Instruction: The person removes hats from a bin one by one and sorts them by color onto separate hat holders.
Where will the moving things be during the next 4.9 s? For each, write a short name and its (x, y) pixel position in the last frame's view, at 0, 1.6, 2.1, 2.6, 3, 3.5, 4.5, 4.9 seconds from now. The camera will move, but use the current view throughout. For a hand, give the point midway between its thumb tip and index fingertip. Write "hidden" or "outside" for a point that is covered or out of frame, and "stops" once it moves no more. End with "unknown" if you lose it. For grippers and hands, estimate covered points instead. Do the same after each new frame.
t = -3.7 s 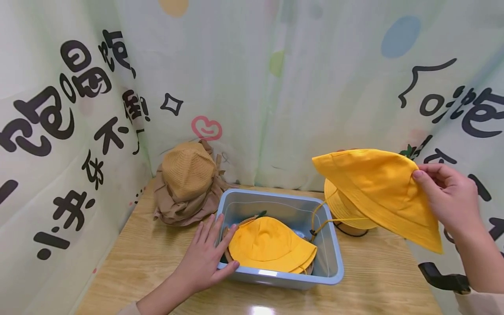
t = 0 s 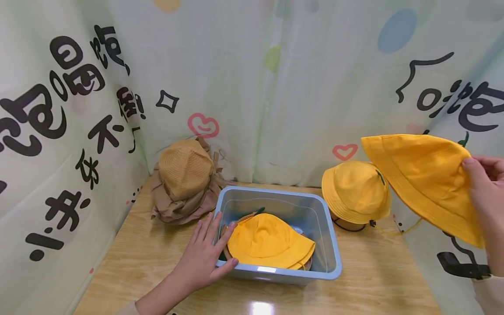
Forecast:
yellow bucket hat with green sprout: (429, 182) hidden (369, 177) (359, 184) (361, 186) (359, 185) stops

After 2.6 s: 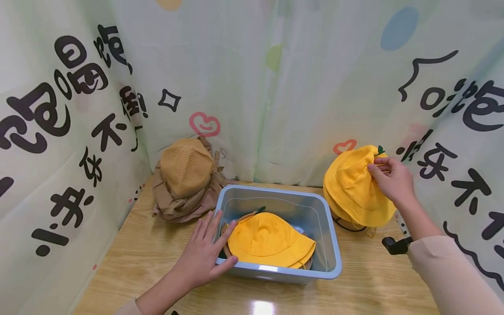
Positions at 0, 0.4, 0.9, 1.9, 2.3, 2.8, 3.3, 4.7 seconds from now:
left hand: (244, 237) (267, 223) (342, 183) (364, 181) (372, 183) (368, 186) (366, 189) (365, 189)
right hand: (377, 163) (393, 159) (383, 162) (380, 164) (378, 165) (377, 168) (377, 173) (386, 160)

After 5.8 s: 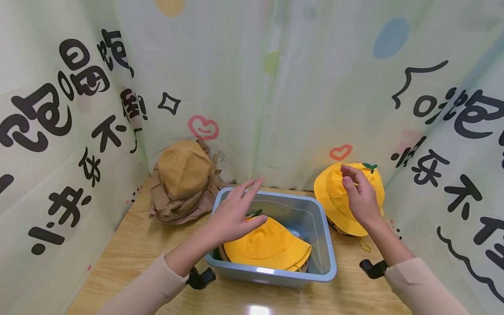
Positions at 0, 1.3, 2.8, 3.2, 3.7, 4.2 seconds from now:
left hand: (272, 197) (245, 238) (243, 239) unknown
right hand: (348, 172) (281, 182) (266, 214) (270, 218) stops

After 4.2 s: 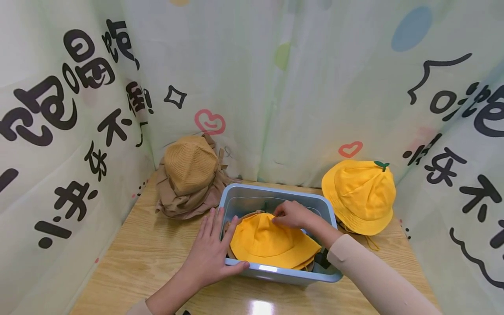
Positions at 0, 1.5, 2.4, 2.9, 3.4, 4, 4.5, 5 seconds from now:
yellow bucket hat with green sprout: (272, 241) (278, 235) (289, 225) (296, 219) (305, 213) (316, 206) (328, 200) (339, 193)
right hand: (279, 219) (291, 215) (304, 204) (313, 198) (322, 192) (335, 186) (347, 178) (366, 169)

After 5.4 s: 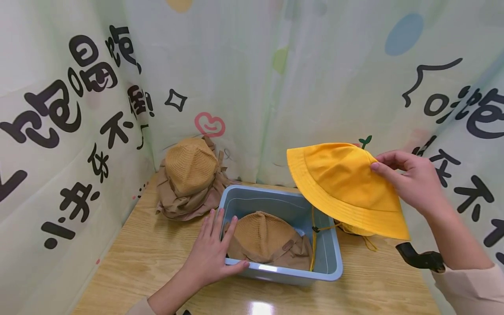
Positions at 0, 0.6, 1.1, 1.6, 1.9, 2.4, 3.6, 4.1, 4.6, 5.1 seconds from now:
yellow bucket hat with green sprout: (349, 186) (368, 179) (381, 174) (397, 171) (409, 171) (427, 175) (425, 171) (409, 169) (395, 167) (405, 170)
right hand: (376, 166) (400, 157) (417, 151) (436, 147) (449, 146) (470, 147) (466, 148) (448, 148) (430, 152) (446, 163)

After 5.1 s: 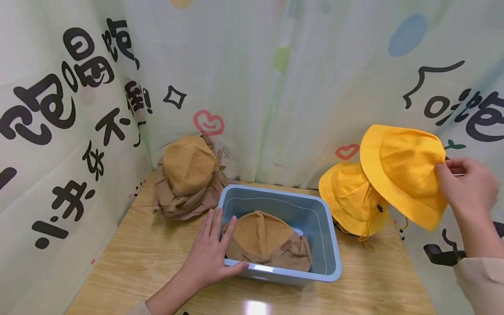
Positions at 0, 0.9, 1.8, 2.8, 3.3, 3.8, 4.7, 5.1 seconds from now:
yellow bucket hat with green sprout: (406, 171) (393, 176) (365, 183) (364, 186) (365, 186) (364, 187) (360, 187) (359, 189)
left hand: (248, 238) (248, 237) (252, 237) (338, 192) (361, 188) (377, 196) (383, 197) (382, 202)
right hand: (446, 165) (432, 160) (390, 167) (387, 170) (384, 165) (391, 166) stops

